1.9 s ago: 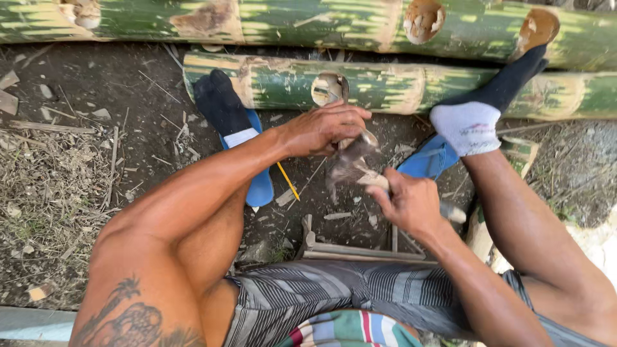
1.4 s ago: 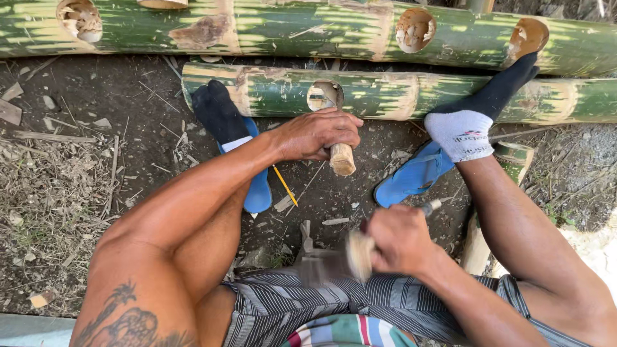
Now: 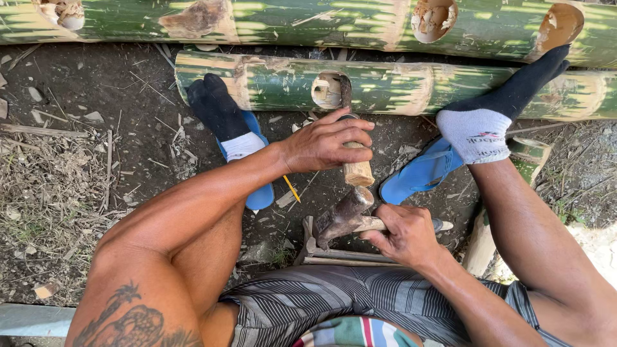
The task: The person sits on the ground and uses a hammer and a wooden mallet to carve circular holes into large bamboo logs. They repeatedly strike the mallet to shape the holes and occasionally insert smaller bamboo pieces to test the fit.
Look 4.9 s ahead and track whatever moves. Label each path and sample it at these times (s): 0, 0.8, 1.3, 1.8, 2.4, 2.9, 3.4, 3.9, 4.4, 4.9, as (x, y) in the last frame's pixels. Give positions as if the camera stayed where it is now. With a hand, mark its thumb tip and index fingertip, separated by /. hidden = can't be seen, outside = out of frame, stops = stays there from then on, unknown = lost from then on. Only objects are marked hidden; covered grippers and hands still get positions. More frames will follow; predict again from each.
claw hammer: (364, 222) (392, 247) (378, 159) (419, 211) (452, 161) (439, 178) (405, 174) (484, 212) (424, 146) (417, 162)
wooden-handled chisel: (354, 145) (357, 134) (351, 119) (354, 106) (369, 151) (378, 135) (370, 125) (367, 102) (353, 143) (343, 119)
left hand: (346, 162)/(370, 159) (355, 158)/(375, 139) (348, 145)/(376, 116) (349, 129)/(367, 98) (370, 170)/(391, 164) (390, 154)/(405, 147) (379, 150)/(399, 133) (372, 127)/(382, 89) (367, 158)/(366, 150) (339, 139)/(358, 109)
right hand: (360, 235)/(387, 224) (387, 224)/(397, 214) (384, 177)/(396, 179) (397, 189)/(397, 167) (445, 178)/(432, 194) (432, 190)/(424, 196) (404, 185)/(407, 193) (406, 180)/(416, 174) (422, 165)/(410, 179) (413, 179)/(405, 188)

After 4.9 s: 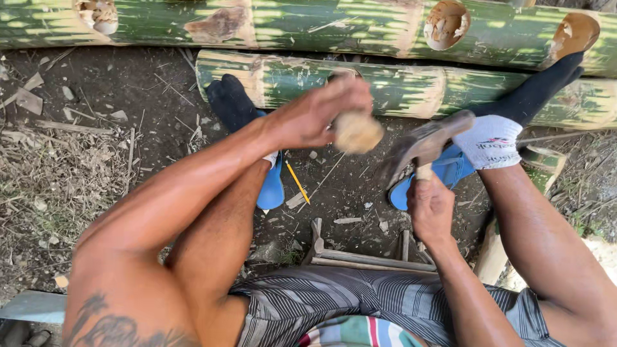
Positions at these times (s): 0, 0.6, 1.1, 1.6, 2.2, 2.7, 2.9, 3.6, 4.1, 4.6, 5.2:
claw hammer: (425, 164) (369, 191) (325, 226) (337, 150) (435, 91) (411, 60) (374, 66) (480, 96) (473, 155) (445, 157) (418, 117)
wooden-handled chisel: (353, 118) (323, 123) (317, 118) (324, 105) (323, 71) (328, 59) (337, 68) (416, 36) (403, 115) (400, 105) (386, 83)
left hand: (348, 138)/(368, 109) (323, 135)/(336, 132) (317, 138)/(331, 125) (329, 123)/(337, 95) (333, 89)/(338, 68) (346, 90)/(353, 53) (345, 78)/(353, 52) (410, 71)/(401, 26) (411, 138)/(433, 111) (418, 128)/(429, 99) (403, 107)/(409, 67)
right hand: (421, 181)/(412, 191) (368, 203)/(385, 202) (333, 226)/(366, 208) (339, 166)/(371, 154) (443, 135)/(438, 112) (420, 96)/(416, 89) (375, 87)/(389, 81) (478, 127)/(452, 134) (462, 169)/(453, 173) (441, 177)/(431, 185) (415, 137)/(416, 149)

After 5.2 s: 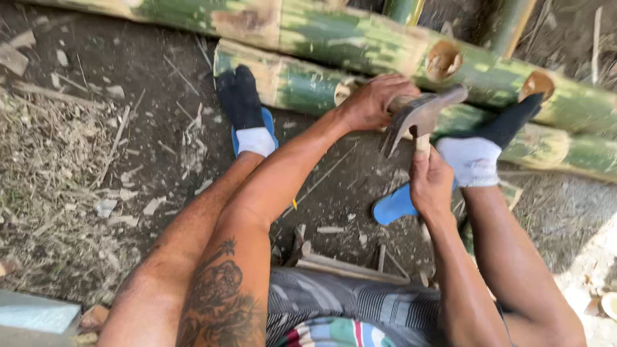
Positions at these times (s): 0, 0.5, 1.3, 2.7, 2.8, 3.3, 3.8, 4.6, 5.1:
claw hammer: (423, 135) (423, 90) (413, 75) (425, 152) (415, 158) (372, 212) (382, 125) (409, 78) (405, 69)
wooden-handled chisel: (395, 101) (381, 78) (380, 66) (348, 131) (350, 130) (356, 117) (371, 96) (369, 72) (367, 64)
left hand: (407, 125)/(418, 90) (391, 97)/(397, 68) (394, 81)/(392, 63) (343, 151)/(362, 143) (346, 148)/(365, 139) (355, 137)/(372, 122) (361, 120)/(379, 95) (377, 84)/(385, 52) (373, 86)/(378, 50)
right hand: (419, 153)/(416, 164) (426, 116)/(427, 120) (414, 96)/(415, 99) (424, 166)/(411, 168) (413, 168)/(410, 176) (371, 227)/(397, 211) (380, 140)/(405, 138) (408, 98)/(413, 104) (408, 82)/(414, 89)

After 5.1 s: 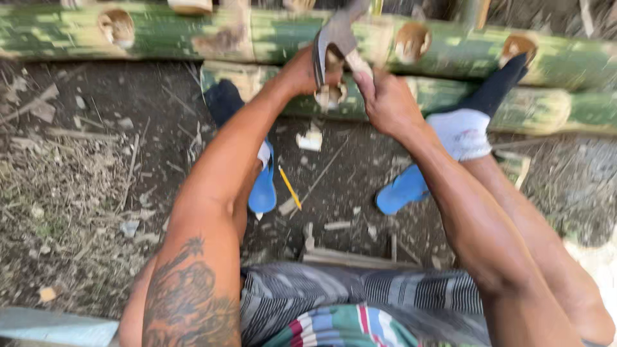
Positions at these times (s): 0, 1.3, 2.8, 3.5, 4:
claw hammer: (355, 60) (416, 105) (377, 24) (456, 95) (400, 82)
wooden-handled chisel: (333, 66) (322, 79) (333, 53) (335, 52) (333, 124)
left hand: (341, 84)/(342, 51) (336, 99)/(337, 70) (343, 65)/(340, 27) (339, 72)/(335, 39) (342, 143)/(347, 128)
right hand: (359, 70)/(370, 77) (417, 121)/(412, 137) (388, 35)/(396, 54) (392, 38)/(399, 46) (399, 93)/(400, 114)

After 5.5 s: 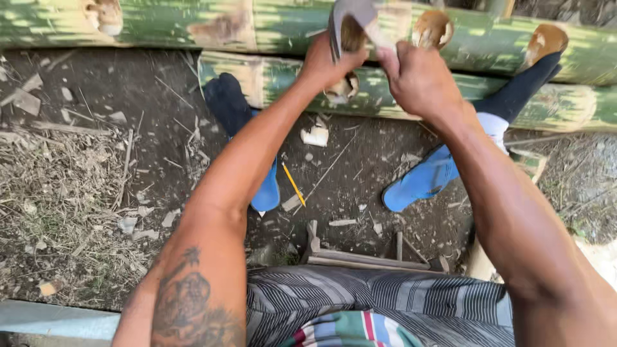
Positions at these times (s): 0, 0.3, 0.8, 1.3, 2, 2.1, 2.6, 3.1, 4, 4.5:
claw hammer: (378, 40) (422, 90) (570, 30) (426, 63) (421, 135) (407, 139) (374, 135) (387, 70) (369, 45) (367, 57)
wooden-handled chisel: (350, 40) (328, 113) (354, 40) (334, 109) (331, 100) (331, 98) (333, 95) (345, 77) (353, 44) (347, 77)
left hand: (365, 55)/(354, 38) (329, 132)/(338, 110) (363, 57)/(353, 14) (337, 125)/(347, 110) (336, 120)/(343, 99) (337, 120)/(345, 98) (345, 119)/(348, 85) (351, 86)/(358, 62) (358, 67)/(359, 36) (353, 92)/(360, 63)
right hand: (384, 46)/(401, 59) (415, 106)/(417, 123) (500, 84)/(482, 64) (416, 87)/(419, 104) (409, 160)/(418, 168) (399, 165)/(411, 172) (361, 165)/(389, 160) (390, 107)/(416, 102) (405, 46)/(417, 50) (386, 62)/(405, 76)

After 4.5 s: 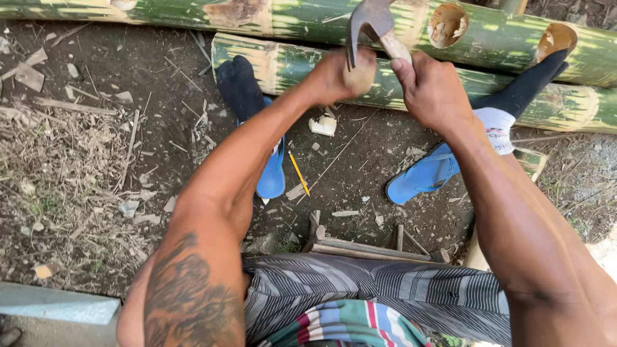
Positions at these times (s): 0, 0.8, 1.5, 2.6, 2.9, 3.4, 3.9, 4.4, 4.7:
claw hammer: (391, 43) (378, 23) (355, 154) (356, 139) (356, 139) (356, 139) (356, 139) hidden hidden
wooden-handled chisel: (358, 75) (357, 31) hidden (204, 132) stops
short partly peeled bamboo piece: hidden hidden hidden hidden hidden outside (252, 8) (288, 48) (289, 44)
left hand: (360, 92)/(368, 64) (371, 46)/(363, 16) unknown
right hand: (397, 61)/(413, 75) (389, 47)/(407, 61) (366, 159)/(377, 151) (375, 109)/(383, 61) (376, 109)/(384, 55) (375, 101)/(385, 48) (334, 71)/(304, 77) (329, 162)/(329, 113) (332, 160)/(346, 102)

